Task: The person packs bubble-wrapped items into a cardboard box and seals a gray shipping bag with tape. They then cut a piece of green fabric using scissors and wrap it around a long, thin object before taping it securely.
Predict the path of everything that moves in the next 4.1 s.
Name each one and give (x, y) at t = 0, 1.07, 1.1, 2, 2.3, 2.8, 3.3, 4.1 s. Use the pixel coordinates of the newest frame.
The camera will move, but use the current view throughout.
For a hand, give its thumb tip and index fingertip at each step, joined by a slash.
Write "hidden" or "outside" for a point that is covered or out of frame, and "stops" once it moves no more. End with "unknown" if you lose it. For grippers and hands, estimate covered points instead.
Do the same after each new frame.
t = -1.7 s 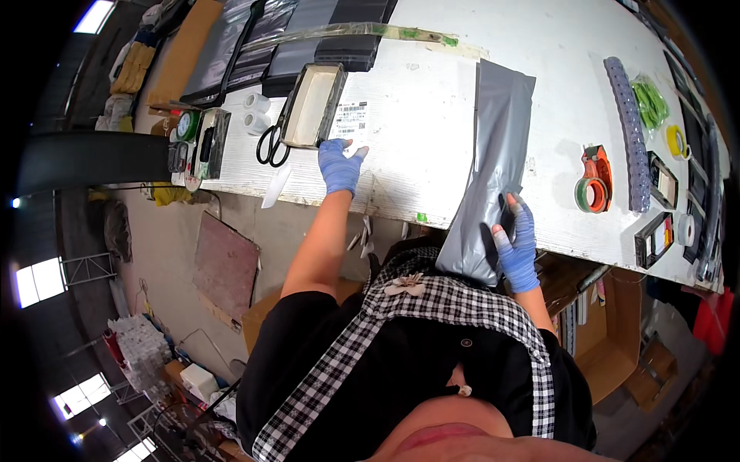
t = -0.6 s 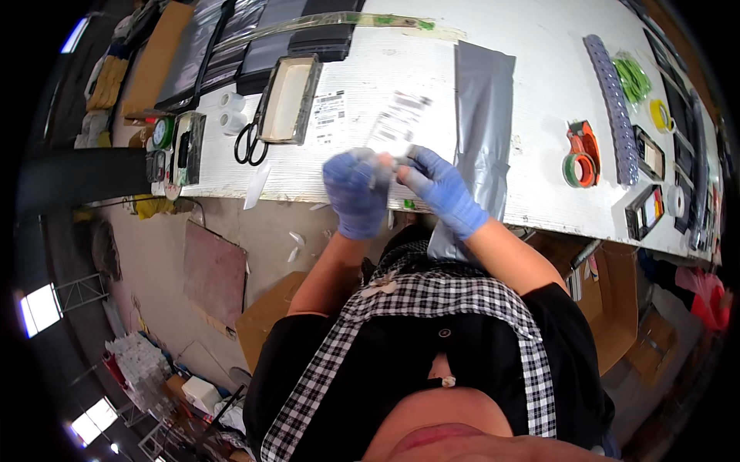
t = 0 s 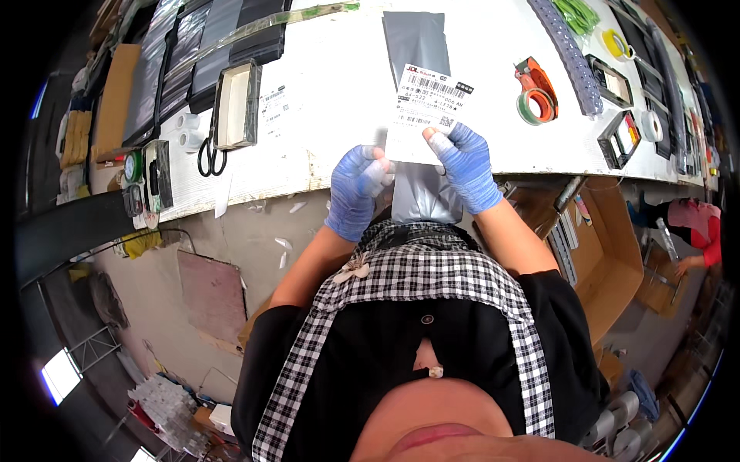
gray plastic mailer package: (421, 58) (421, 58) (421, 58) (470, 122) (466, 128) (456, 110) (418, 112) (418, 112)
white shipping label: (425, 113) (390, 144) (389, 151) (458, 73) (459, 74) (456, 64) (439, 73) (439, 73)
orange tape dispenser: (535, 92) (535, 92) (535, 92) (535, 92) (535, 92) (571, 105) (502, 179) (479, 196)
left hand: (384, 161)/(384, 154) (400, 169)/(401, 166) (399, 169)/(400, 166) (485, 104)/(479, 58) (473, 103)/(453, 68) (423, 204)/(399, 187) (341, 153)/(335, 149) (349, 124)/(350, 127)
right hand: (428, 132)/(421, 124) (422, 166)/(420, 160) (425, 163)/(423, 157) (499, 109)/(496, 100) (468, 95)/(494, 61) (572, 121)/(585, 115) (510, 197)/(507, 167) (486, 213)/(497, 187)

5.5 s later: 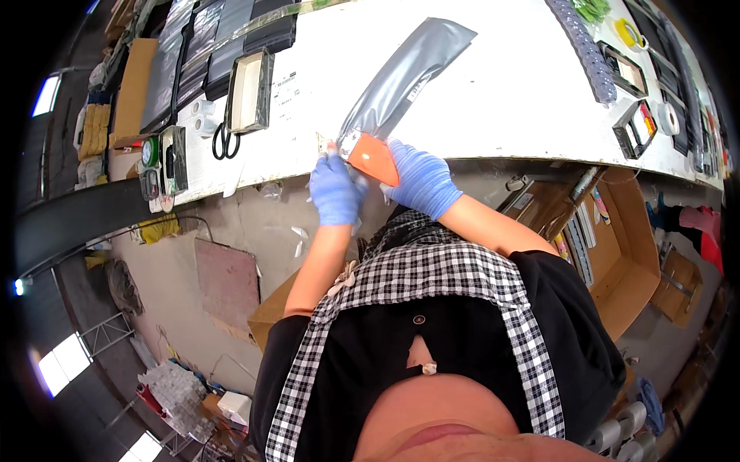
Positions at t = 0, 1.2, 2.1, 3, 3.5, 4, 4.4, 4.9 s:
gray plastic mailer package: (391, 92) (397, 107) (473, 82) (630, 390) hidden hidden hidden hidden
white shipping label: (417, 89) (410, 58) (478, 30) hidden hidden hidden hidden hidden
orange tape dispenser: (371, 158) (512, 94) (642, 217) stops
gray dotted wrapped roll: (584, 46) (584, 46) (584, 46) (584, 46) (584, 46) (584, 46) (584, 46) (657, 125)
left hand: (362, 174)/(331, 144) (360, 164)/(387, 154) (440, 162)/(452, 168) (500, 90)/(486, 70) (523, 133)/(523, 116) (433, 207)/(433, 175) (449, 217)/(453, 190) (424, 197)/(432, 176)
right hand: (389, 181)/(390, 146) (523, 94)/(546, 85) (484, 127)/(464, 94) (634, 374)/(628, 364) (561, 217)/(568, 210) (529, 203)/(551, 183) (635, 222)/(649, 223) (644, 195)/(666, 190)

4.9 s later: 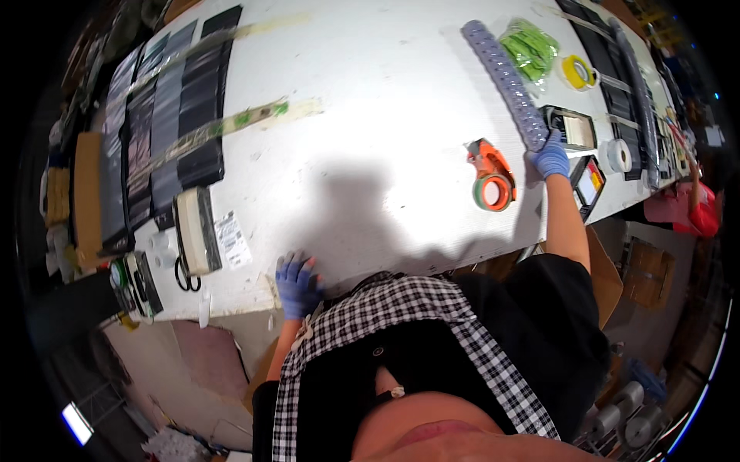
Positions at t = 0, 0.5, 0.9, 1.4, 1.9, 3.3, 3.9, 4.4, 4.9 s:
gray dotted wrapped roll: (509, 83) (500, 86) (399, 116) (395, 108) (396, 109) (395, 180) (387, 184) (358, 189) (335, 220)
gray plastic mailer bag: (165, 115) (165, 115) (162, 147) (165, 143) (166, 130) hidden (176, 22) (265, 135) (238, 120)
left hand: (317, 277)/(312, 260) (297, 273)/(289, 256) (169, 222)/(167, 208) (168, 214)/(168, 206) (154, 192)/(153, 187) unknown
right hand: (531, 154)/(552, 133) (524, 145)/(522, 131) (429, 205)/(449, 170) (420, 192)/(447, 156) (423, 192)/(442, 156) (414, 262)/(428, 210) (403, 268)/(417, 214) (403, 278)/(400, 221) (387, 279)/(382, 240)

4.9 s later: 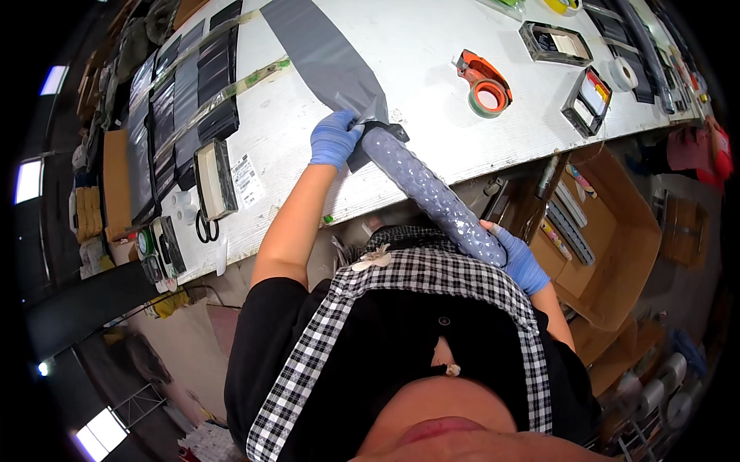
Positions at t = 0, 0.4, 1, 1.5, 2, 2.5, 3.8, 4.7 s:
gray dotted wrapped roll: (431, 193) (432, 181) (401, 168) (432, 170) (433, 165) (421, 168) (427, 168) hidden
gray plastic mailer bag: (330, 67) (337, 57) (332, 38) (402, 52) (379, 56) (366, 53) (365, 61) (386, 66)
left hand: (359, 124)/(355, 120) (360, 130)/(335, 117) (361, 121)/(343, 106) (418, 158)/(398, 139) (424, 149)/(398, 134) (413, 149)/(383, 137) (397, 159)/(369, 138) (429, 149)/(424, 144)
right hand: (479, 266)/(480, 224) (484, 265)/(484, 214) (407, 135)/(426, 100) (511, 144)/(515, 143) (604, 143)/(609, 135) (606, 131)/(605, 128) (613, 130)/(615, 131) (436, 173)/(438, 151)

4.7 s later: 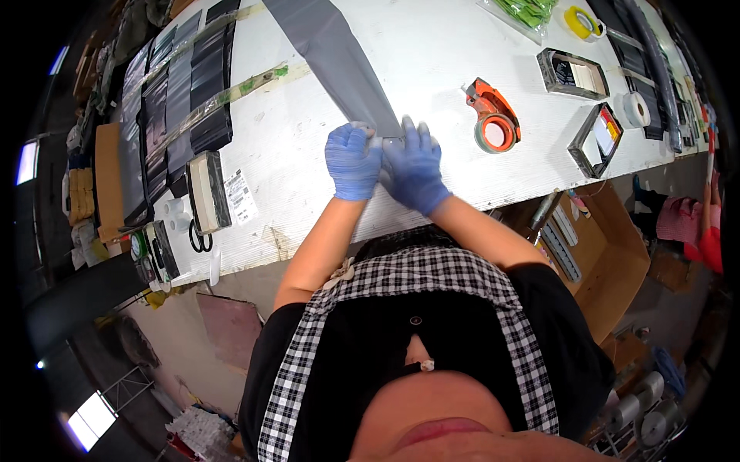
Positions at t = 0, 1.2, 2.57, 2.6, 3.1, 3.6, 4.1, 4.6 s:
gray plastic mailer bag: (341, 64) (316, 137) (312, 139) (312, 139) (304, 129) (319, 175) stops
left hand: (376, 141)/(370, 135) (334, 232)/(335, 232) (289, 171)/(288, 159) (293, 165)/(293, 154) (302, 162)/(309, 154) (299, 182)/(300, 183) (314, 186)/(296, 170) (270, 204)/(254, 197)
right hand: (385, 165)/(390, 144) (366, 213)/(385, 198) (404, 162)/(403, 152) (389, 158)/(386, 147) (344, 152)/(329, 146) (341, 172)/(351, 170) (359, 166)/(369, 146) (353, 223)/(359, 185)

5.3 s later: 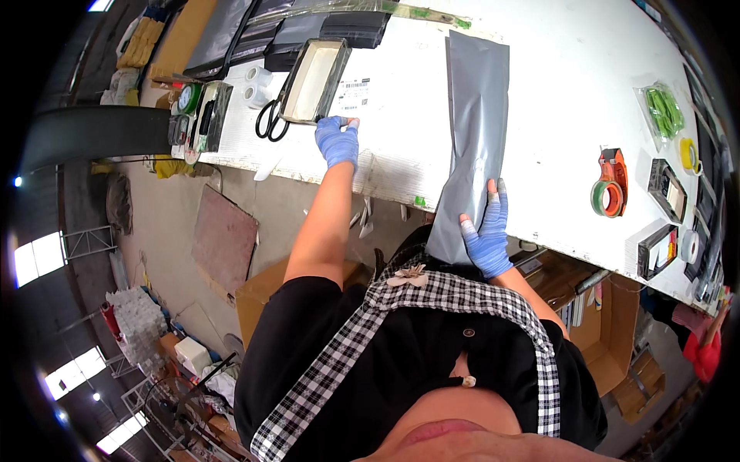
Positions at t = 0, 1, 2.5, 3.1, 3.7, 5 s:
gray plastic mailer bag: (476, 144) (469, 142) (469, 142) (469, 142) (469, 142) (498, 138)
white shipping label: (353, 100) (511, 158) (485, 194) (489, 176) (512, 115) (514, 99)
left hand: (353, 123)/(346, 122) (458, 191)/(458, 188) (463, 200)/(462, 197) (420, 184)/(419, 182) (467, 108)/(467, 112) (458, 218)/(447, 198)
right hand: (466, 217)/(495, 183) (502, 178)/(495, 170) (490, 190)/(520, 160) (519, 178)/(514, 176) (544, 138)/(541, 131) (612, 195)/(620, 190)

